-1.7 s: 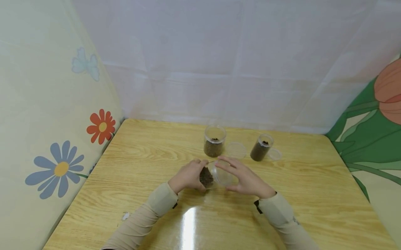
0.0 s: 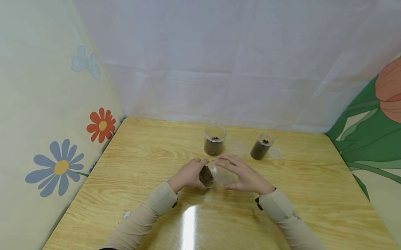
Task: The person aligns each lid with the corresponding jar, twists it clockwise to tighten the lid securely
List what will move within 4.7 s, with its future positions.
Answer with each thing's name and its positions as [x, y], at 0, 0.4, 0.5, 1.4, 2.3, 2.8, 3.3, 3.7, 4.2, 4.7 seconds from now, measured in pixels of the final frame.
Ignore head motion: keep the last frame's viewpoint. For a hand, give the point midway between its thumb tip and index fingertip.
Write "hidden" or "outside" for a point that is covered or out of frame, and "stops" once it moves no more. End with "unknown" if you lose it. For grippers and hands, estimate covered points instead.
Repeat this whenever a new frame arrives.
wide clear jar with dark contents: [211, 174] [211, 174] [211, 174] [207, 173] [202, 172] [198, 169] [193, 162] [188, 157] [183, 148] [181, 140]
wide clear round lid: [224, 173] [223, 172] [224, 172] [216, 168] [206, 164] [200, 161] [194, 155] [188, 149] [183, 141] [181, 133]
right hand: [222, 178] [222, 177] [222, 177] [226, 171] [235, 172] [235, 172] [236, 172] stops

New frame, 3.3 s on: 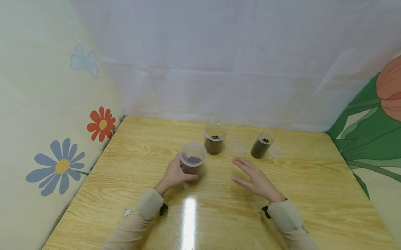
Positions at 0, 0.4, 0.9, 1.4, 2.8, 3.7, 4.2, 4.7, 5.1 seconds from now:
wide clear jar with dark contents: [192, 161] [188, 155] [183, 147] [181, 139] [178, 134] stops
wide clear round lid: [194, 153] [188, 148] [183, 140] [181, 132] [177, 125] stops
left hand: [193, 165] [189, 158] [184, 151] [182, 144] [180, 137] [180, 138] [176, 141] [173, 148] [180, 156]

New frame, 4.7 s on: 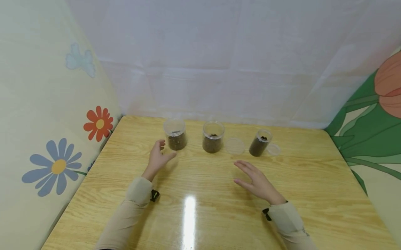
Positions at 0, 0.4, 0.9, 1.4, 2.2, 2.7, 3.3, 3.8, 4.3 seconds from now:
left hand: [171, 147] [177, 156] [188, 165] [193, 169] [198, 153] [200, 148] [205, 142] [207, 140] [210, 138]
right hand: [237, 173] [239, 172] [244, 175] stops

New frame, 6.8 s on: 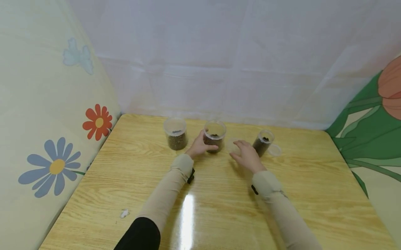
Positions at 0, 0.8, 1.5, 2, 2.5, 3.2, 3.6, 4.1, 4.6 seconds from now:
wide clear jar with dark contents: [214, 138] [214, 138] [214, 137] [214, 137] [214, 137] [214, 137] [212, 139] [212, 142] [212, 148]
wide clear round lid: [236, 146] [236, 146] [236, 146] [236, 146] [236, 146] [236, 148] [235, 149] [235, 153] [234, 157]
left hand: [214, 138] [214, 138] [214, 138] [214, 138] [215, 137] [214, 138] [213, 139] [212, 144] [212, 149]

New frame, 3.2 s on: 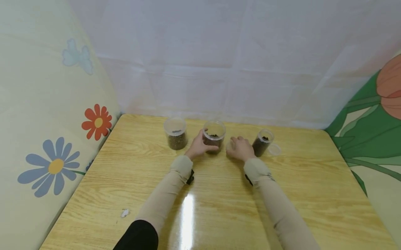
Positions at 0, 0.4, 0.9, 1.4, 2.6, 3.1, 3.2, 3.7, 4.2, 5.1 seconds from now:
wide clear jar with dark contents: [214, 137] [212, 139] [212, 141] [212, 147] [212, 161] [213, 166] stops
wide clear round lid: [236, 147] [235, 149] [235, 152] [235, 156] [237, 167] [237, 170] [237, 171] [238, 172] [240, 172] [243, 170]
left hand: [214, 137] [213, 139] [212, 143] [212, 148] [213, 162] [213, 168] stops
right hand: [232, 145] [232, 147] [232, 150] [232, 154] [235, 165] [234, 169] [235, 169] [235, 170] [237, 171] [241, 168]

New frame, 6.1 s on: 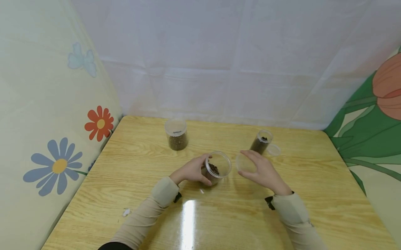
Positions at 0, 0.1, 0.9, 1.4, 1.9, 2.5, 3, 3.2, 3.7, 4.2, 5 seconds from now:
wide clear round lid: [246, 163] [246, 163] [240, 163] [236, 162] [231, 162] [227, 162] stops
right hand: [242, 162] [242, 162] [236, 162] [231, 161] [226, 163] [223, 162] stops

